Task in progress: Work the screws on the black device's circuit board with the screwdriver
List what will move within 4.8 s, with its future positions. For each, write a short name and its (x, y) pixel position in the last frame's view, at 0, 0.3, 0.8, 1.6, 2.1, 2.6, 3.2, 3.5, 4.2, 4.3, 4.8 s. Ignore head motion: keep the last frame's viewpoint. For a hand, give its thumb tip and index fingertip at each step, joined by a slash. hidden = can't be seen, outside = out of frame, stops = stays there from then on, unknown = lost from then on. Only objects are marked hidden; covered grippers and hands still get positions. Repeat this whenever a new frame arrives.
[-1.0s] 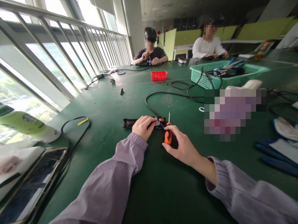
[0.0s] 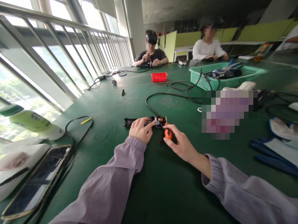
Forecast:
orange and black screwdriver: (168, 131) (167, 132) (168, 131) (176, 125) (180, 128) (183, 135) (182, 134) (182, 133) (181, 137) (181, 136) (181, 131)
left hand: (149, 128)/(155, 122) (146, 128)/(147, 125) (148, 130)/(148, 131) (160, 122)/(163, 122) (160, 122)/(160, 124) (155, 126)/(154, 115) (156, 126)/(152, 117) stops
right hand: (165, 138)/(163, 129) (165, 138)/(163, 129) (165, 137)/(163, 129) (183, 126)/(174, 123) (186, 132)/(176, 129) (185, 138)/(184, 135) (186, 135)/(185, 134) (184, 136)/(184, 134) (184, 137)/(183, 136) (184, 136)/(183, 137) (188, 136)/(185, 130)

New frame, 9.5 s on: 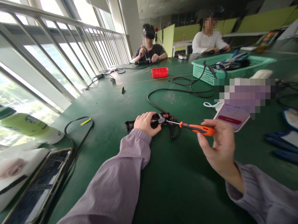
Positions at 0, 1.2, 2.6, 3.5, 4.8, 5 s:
orange and black screwdriver: (191, 127) (191, 130) (191, 128) (190, 130) (177, 98) (180, 102)
right hand: (198, 135)/(204, 125) (198, 135)/(201, 126) (196, 136)/(201, 126) (196, 133)/(199, 126) (180, 91)/(180, 91) (178, 93)/(186, 96)

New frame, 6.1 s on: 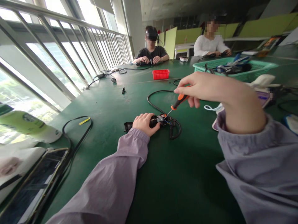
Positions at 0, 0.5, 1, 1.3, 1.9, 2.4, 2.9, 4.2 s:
right hand: (173, 93)/(181, 98) (176, 98)/(180, 99) (176, 95)/(179, 97) (178, 94)/(183, 101) (177, 101)/(177, 97) (173, 101)/(175, 99) (173, 96)/(181, 104) (172, 94)/(186, 105)

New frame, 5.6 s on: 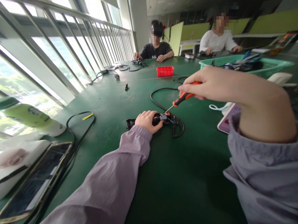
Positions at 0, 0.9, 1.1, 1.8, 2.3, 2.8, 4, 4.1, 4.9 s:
orange and black screwdriver: (181, 99) (176, 97) (177, 99) (178, 99) (176, 99) (174, 96) (174, 95) (175, 96) (175, 98)
right hand: (178, 89)/(190, 100) (178, 93)/(176, 84) (175, 86)/(180, 93) (175, 88)/(180, 95) (174, 88)/(177, 90) (174, 85)/(176, 74) (175, 89)/(174, 77) (175, 89)/(174, 79) (176, 90)/(177, 90)

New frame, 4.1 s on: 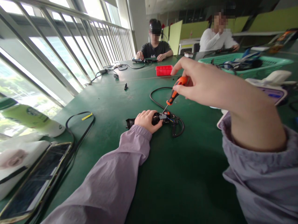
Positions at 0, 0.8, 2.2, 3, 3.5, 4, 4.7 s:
orange and black screwdriver: (173, 96) (173, 98) (170, 102) (167, 101) (164, 92) (189, 126) (190, 131)
right hand: (174, 89)/(173, 79) (175, 90)/(176, 90) (163, 91)/(168, 94) (159, 96)/(160, 84) (155, 94)/(160, 85) (192, 134)/(202, 119) (195, 136)/(193, 129)

